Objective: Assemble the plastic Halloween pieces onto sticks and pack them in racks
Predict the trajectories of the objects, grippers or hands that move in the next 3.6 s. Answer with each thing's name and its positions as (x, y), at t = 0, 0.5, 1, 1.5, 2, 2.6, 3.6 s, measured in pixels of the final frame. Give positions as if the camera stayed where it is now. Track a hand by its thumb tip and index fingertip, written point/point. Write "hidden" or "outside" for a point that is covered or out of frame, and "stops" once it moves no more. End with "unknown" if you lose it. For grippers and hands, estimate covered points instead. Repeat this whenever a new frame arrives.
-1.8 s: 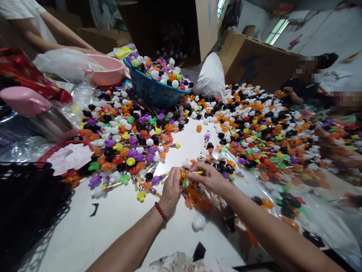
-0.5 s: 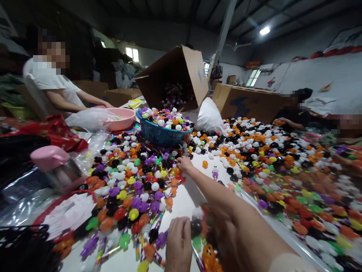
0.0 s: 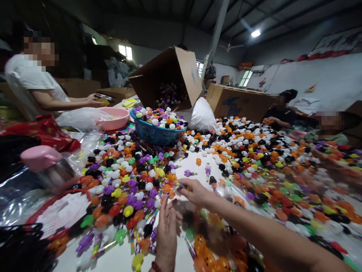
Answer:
yellow-topped stick: (179, 184) (196, 209) (187, 220) (190, 218) (187, 230) hidden hidden
white ghost toy: hidden (183, 219) (179, 222) (181, 221) (181, 230) (220, 204) (220, 204)
left hand: (172, 210)/(167, 198) (177, 206)/(179, 209) (173, 206)/(178, 213) (175, 207)/(180, 212) (175, 211)/(181, 223) (180, 213)/(179, 228) (180, 211)/(174, 201)
right hand: (179, 190)/(174, 190) (200, 202)/(199, 203) (191, 221)/(193, 216) (196, 217)/(194, 218) (190, 230)/(190, 232) (215, 188)/(210, 187) (185, 178)/(183, 171)

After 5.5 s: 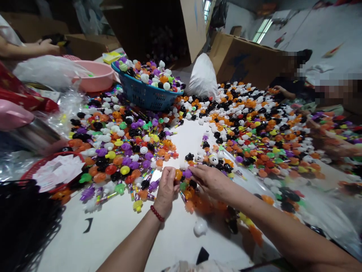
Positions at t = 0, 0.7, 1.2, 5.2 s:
purple-topped stick, bunched with green and orange ones: (187, 174) (184, 180) (180, 183) (199, 209)
left hand: (178, 170)/(177, 175) (172, 173)/(175, 181) (171, 176)/(176, 182) unknown
right hand: (193, 178)/(187, 176) (184, 184)/(180, 182) (181, 184)/(184, 190) (191, 215)/(189, 204)

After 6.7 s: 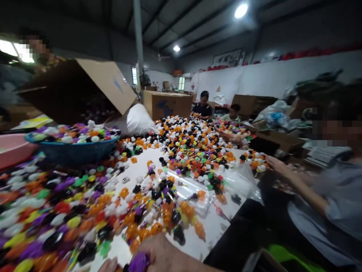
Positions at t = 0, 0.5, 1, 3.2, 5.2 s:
purple-topped stick, bunched with green and orange ones: (139, 262) (172, 198) (196, 152) (186, 151) hidden

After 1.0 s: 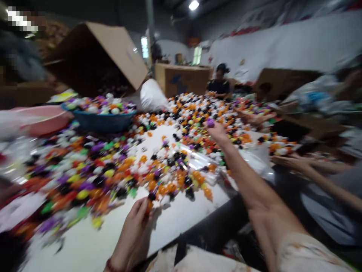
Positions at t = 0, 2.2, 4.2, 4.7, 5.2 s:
purple-topped stick, bunched with green and orange ones: (210, 123) (200, 125) hidden hidden (164, 133)
right hand: (203, 119)/(199, 126) (193, 129)/(192, 129) unknown

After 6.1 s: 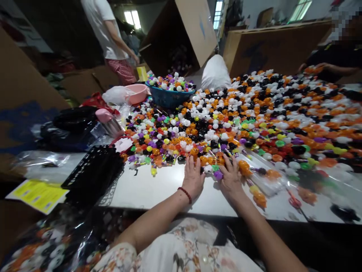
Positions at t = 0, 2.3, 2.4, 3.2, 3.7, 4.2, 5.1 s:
purple-topped stick, bunched with green and orange ones: (217, 173) (221, 171) (221, 173) (212, 185) (212, 186) (206, 195) (217, 188)
white ghost toy: hidden (188, 162) (187, 166) (187, 177) (189, 180) (189, 181) (190, 184)
left hand: (204, 176)/(200, 161) (187, 161)/(189, 159) (188, 162)/(190, 162) (187, 170)/(190, 175) (189, 173)/(191, 180) (188, 176)/(188, 185) (189, 177)/(187, 186)
right hand: (220, 174)/(216, 168) (207, 173)/(208, 173) (207, 174)/(207, 173) (209, 183)/(200, 178) (209, 185)/(201, 181) (205, 190)/(200, 183) (202, 187)/(208, 191)

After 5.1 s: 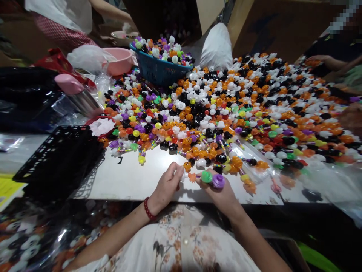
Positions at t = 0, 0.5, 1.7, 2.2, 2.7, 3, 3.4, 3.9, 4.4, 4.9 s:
purple-topped stick, bunched with green and orange ones: (213, 180) (209, 178) (199, 176) (202, 173) (201, 175) (198, 178) (197, 179) (192, 183) (191, 180) (192, 172)
white ghost toy: (183, 175) (185, 181) (180, 181) (179, 182) (180, 181) (180, 182) (180, 184) (179, 189) (178, 189) (176, 180)
left hand: (183, 168)/(180, 177) (188, 170)/(186, 176) (182, 168)/(181, 178) (182, 167)/(184, 178) (181, 167)/(182, 178) (182, 167)/(183, 178) (184, 169)/(180, 179) (186, 171)/(180, 182) (189, 173)/(185, 183) (179, 164)/(179, 177)
right hand: (197, 179)/(202, 182) (196, 180)/(193, 175) (188, 182)/(187, 181) (189, 178)/(187, 175) (189, 180)/(186, 178) (188, 182)/(185, 179) (187, 187)/(187, 188) (185, 191)/(187, 194) (181, 190)/(180, 184) (184, 180)/(185, 182)

